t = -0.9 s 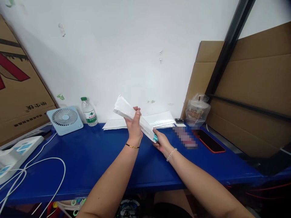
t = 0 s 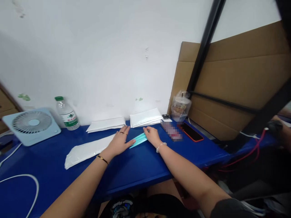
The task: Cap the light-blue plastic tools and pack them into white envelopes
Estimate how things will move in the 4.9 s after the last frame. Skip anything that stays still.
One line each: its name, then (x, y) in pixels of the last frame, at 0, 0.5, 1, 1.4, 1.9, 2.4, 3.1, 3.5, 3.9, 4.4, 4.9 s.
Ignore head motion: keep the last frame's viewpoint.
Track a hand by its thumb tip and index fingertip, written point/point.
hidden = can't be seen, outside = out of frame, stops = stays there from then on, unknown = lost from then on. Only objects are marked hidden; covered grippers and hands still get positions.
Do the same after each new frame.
bunch of light-blue plastic tools: (139, 140) (146, 142) (139, 144) stops
left hand: (134, 143)/(130, 129) (142, 148)/(142, 137) (134, 132)/(133, 133) (134, 135)/(134, 132) (135, 138)/(135, 139) (135, 137)/(136, 135) (134, 136)/(135, 133) (137, 135)/(137, 133) (136, 136)/(136, 137) (138, 138)/(141, 134) (135, 134)/(136, 135)
right hand: (144, 128)/(146, 135) (149, 138)/(146, 136) (147, 127)/(146, 128) (148, 133)/(147, 132) (148, 136)/(149, 136) (150, 140)/(151, 139) (152, 134)/(152, 133) (146, 140)/(148, 141) (149, 133)/(150, 135) (147, 142)/(148, 141) (150, 132)/(151, 133)

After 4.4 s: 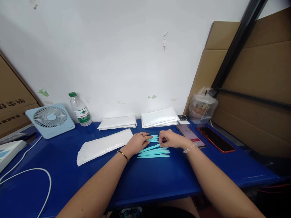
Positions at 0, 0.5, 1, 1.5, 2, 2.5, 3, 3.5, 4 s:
light-blue plastic tool: (154, 156) (154, 156) (154, 156) (154, 156) (154, 156) (154, 156) (154, 156) (153, 146) (147, 131)
left hand: (150, 141)/(153, 136) (147, 136)/(148, 137) (151, 140)/(152, 136) (149, 141)/(150, 136) (152, 142)/(152, 143) (154, 149)/(152, 146) (147, 139)/(146, 138) (154, 149)/(152, 149) (146, 132)/(147, 136)
right hand: (161, 147)/(162, 145) (164, 135)/(165, 135) (164, 146)/(165, 145) (164, 142)/(165, 141) (161, 141)/(163, 141) (165, 152)/(165, 149) (165, 137)/(166, 137) (160, 148)/(161, 147) (165, 125)/(164, 123)

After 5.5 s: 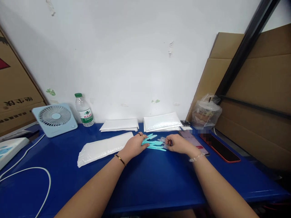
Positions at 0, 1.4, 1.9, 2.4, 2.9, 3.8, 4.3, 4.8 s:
bunch of light-blue plastic tools: (154, 144) (153, 155) stops
left hand: (149, 145)/(149, 141) (148, 144)/(148, 145) (151, 146)/(149, 146) (152, 148)/(152, 148) (152, 149)/(150, 149) (153, 152)/(151, 153) (148, 145)/(148, 142) (150, 144)/(149, 144)
right hand: (170, 147)/(167, 146) (166, 143)/(165, 141) (163, 146)/(162, 144) (168, 147)/(168, 148) (170, 151)/(172, 152) (167, 151)/(167, 152) (169, 147)/(167, 147) (168, 142)/(166, 143)

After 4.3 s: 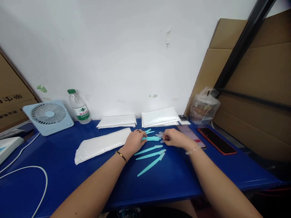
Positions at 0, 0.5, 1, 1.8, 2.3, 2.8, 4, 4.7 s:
left hand: (146, 140)/(146, 137) (148, 140)/(147, 139) (147, 140)/(148, 142) (146, 135)/(146, 138) (150, 147)/(149, 149) (146, 138)/(145, 141) (145, 143)/(144, 143) (146, 139)/(144, 139)
right hand: (167, 141)/(165, 142) (166, 137)/(164, 138) (165, 138)/(164, 139) (164, 136)/(164, 137) (166, 139)/(163, 138) (166, 138)/(165, 139) (171, 137)/(167, 136) (164, 131)/(164, 129)

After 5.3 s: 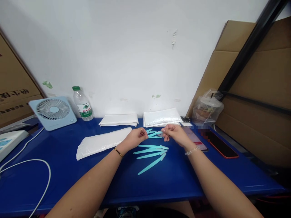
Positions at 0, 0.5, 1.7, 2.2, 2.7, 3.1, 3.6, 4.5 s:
clear plastic cap: hidden hidden hidden hidden hidden (167, 131) (162, 132) hidden
left hand: (149, 137)/(147, 137) (147, 140)/(147, 139) (146, 136)/(146, 134) (151, 141)/(151, 137) (153, 143)/(153, 138) (149, 138)/(146, 131) (152, 142)/(150, 135) (155, 156)/(152, 133)
right hand: (163, 129)/(165, 133) (162, 135)/(161, 136) (166, 132)/(165, 134) (165, 134)/(162, 135) (162, 136)/(160, 138) (170, 129)/(170, 129) (165, 132)/(163, 132) (160, 145)/(155, 131)

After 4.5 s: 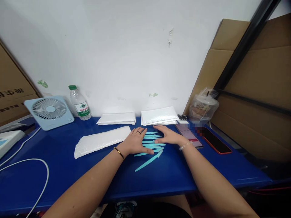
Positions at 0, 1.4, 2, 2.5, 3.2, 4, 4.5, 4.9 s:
white padded envelope: (102, 140) (102, 140) (113, 127) (146, 143) (148, 134) (145, 131) (147, 129) (125, 113)
bunch of light-blue plastic tools: (151, 144) (194, 173) (220, 161) hidden (161, 178) hidden hidden hidden
left hand: (152, 153)/(149, 131) (149, 174)/(145, 139) (114, 119)/(115, 117) (138, 132)/(145, 129) (140, 128)/(145, 120) (140, 126)/(143, 120) (137, 126)/(142, 118) (118, 111)/(121, 110)
right hand: (157, 143)/(152, 129) (175, 143)/(171, 143) (188, 135)/(183, 142) (177, 157)/(163, 165) (146, 154)/(141, 138) (158, 151)/(153, 137) (159, 128)/(155, 120) (145, 116)/(138, 115)

